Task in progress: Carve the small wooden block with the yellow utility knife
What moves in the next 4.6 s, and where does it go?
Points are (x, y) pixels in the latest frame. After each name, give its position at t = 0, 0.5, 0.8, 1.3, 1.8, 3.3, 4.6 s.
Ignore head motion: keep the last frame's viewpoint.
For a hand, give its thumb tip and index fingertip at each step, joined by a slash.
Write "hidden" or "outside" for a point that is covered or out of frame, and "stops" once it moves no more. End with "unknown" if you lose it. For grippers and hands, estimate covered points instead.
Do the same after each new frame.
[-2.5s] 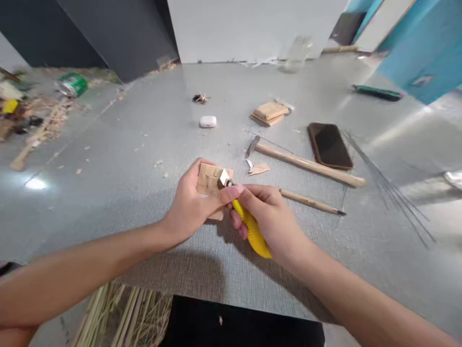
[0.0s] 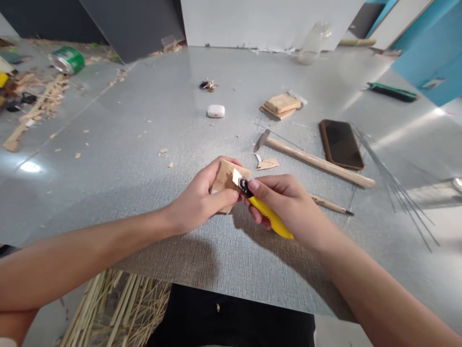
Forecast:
left hand: (244, 191)/(242, 174) (262, 213)/(245, 190) (261, 209)/(240, 190) (261, 198)/(234, 189) (260, 215)/(236, 186) (262, 197)/(232, 182) (262, 188)/(233, 184)
right hand: (240, 176)/(250, 209) (240, 189)/(261, 221) (238, 186)/(257, 220) (246, 176)/(255, 212) (236, 191)/(256, 217) (237, 183)/(246, 210) (250, 177)/(255, 207)

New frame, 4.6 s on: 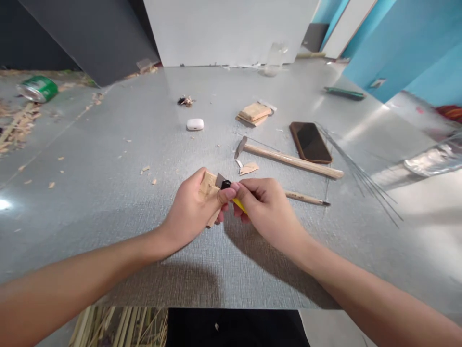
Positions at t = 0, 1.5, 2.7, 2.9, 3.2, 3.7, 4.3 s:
left hand: (241, 193)/(216, 193) (235, 200)/(207, 202) (234, 220)/(210, 214) (233, 215)/(206, 214) (234, 220)/(206, 213) (231, 207)/(211, 211) (233, 200)/(219, 203)
right hand: (230, 184)/(238, 212) (232, 193)/(244, 218) (220, 202)/(242, 224) (219, 199)/(245, 222) (220, 204)/(242, 227) (226, 195)/(242, 222) (228, 175)/(238, 208)

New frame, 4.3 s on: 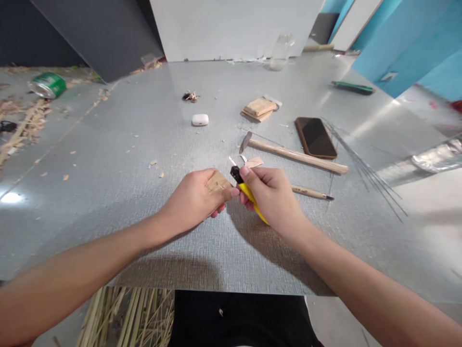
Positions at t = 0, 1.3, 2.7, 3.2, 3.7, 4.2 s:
left hand: (239, 193)/(225, 195) (235, 180)/(222, 176) (244, 202)/(224, 184) (245, 192)/(221, 186) (242, 199)/(219, 184) (247, 185)/(221, 178)
right hand: (235, 168)/(244, 200) (240, 169)/(240, 192) (221, 185)/(241, 214) (230, 180)/(240, 208) (224, 183)/(240, 211) (230, 175)/(237, 207)

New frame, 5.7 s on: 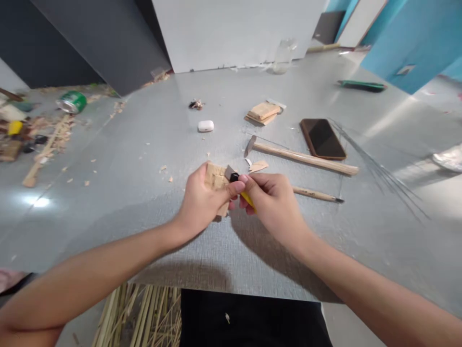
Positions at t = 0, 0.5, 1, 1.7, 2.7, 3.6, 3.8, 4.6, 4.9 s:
left hand: (254, 183)/(228, 178) (241, 181)/(221, 174) (249, 196)/(228, 182) (247, 182)/(228, 175) (227, 156)/(223, 165) (216, 154)/(225, 183) (220, 157)/(229, 182) (219, 156)/(227, 174) (216, 156)/(223, 174)
right hand: (241, 175)/(249, 204) (240, 170)/(243, 197) (233, 179)/(243, 208) (237, 171)/(240, 195) (259, 158)/(260, 187) (231, 198)/(251, 221) (231, 198)/(255, 220) (231, 184)/(254, 200) (241, 204)/(245, 207)

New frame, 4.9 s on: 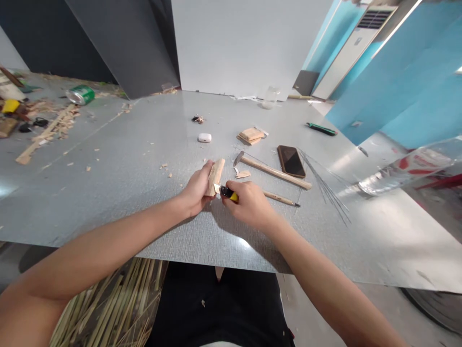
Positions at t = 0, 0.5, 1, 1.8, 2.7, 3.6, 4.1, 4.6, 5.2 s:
thin wooden stick tool with dark tip: (279, 199) (279, 199) (279, 199) (288, 201) (290, 207) hidden hidden (268, 226) (268, 240)
left hand: (211, 160)/(216, 174) (220, 170)/(226, 190) (216, 161)/(221, 179) (214, 156)/(215, 175) (220, 158)/(222, 176) (231, 178)/(224, 168) (241, 185)/(226, 171) (243, 187)/(226, 173) (241, 178)/(226, 172)
right hand: (227, 199)/(230, 201) (241, 181)/(240, 184) (232, 190)/(238, 196) (248, 175)/(247, 181) (243, 175)/(247, 182) (237, 169)/(239, 190) (230, 179)/(230, 198) (227, 178)/(234, 195) (233, 168)/(239, 191)

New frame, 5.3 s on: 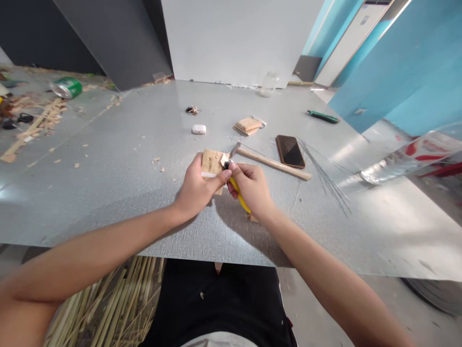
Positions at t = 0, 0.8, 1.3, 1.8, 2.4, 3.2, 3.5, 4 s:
left hand: (235, 170)/(219, 165) (233, 183)/(214, 154) (233, 181)/(211, 157) (236, 181)/(211, 163) (235, 183)/(212, 156) (240, 188)/(216, 162) (240, 186)/(214, 162) (241, 191)/(216, 162)
right hand: (226, 159)/(233, 183) (219, 167)/(232, 189) (225, 169)/(232, 190) (229, 169)/(234, 189) (226, 166)/(235, 190) (220, 170)/(239, 193) (221, 167)/(239, 191) (221, 171)/(242, 194)

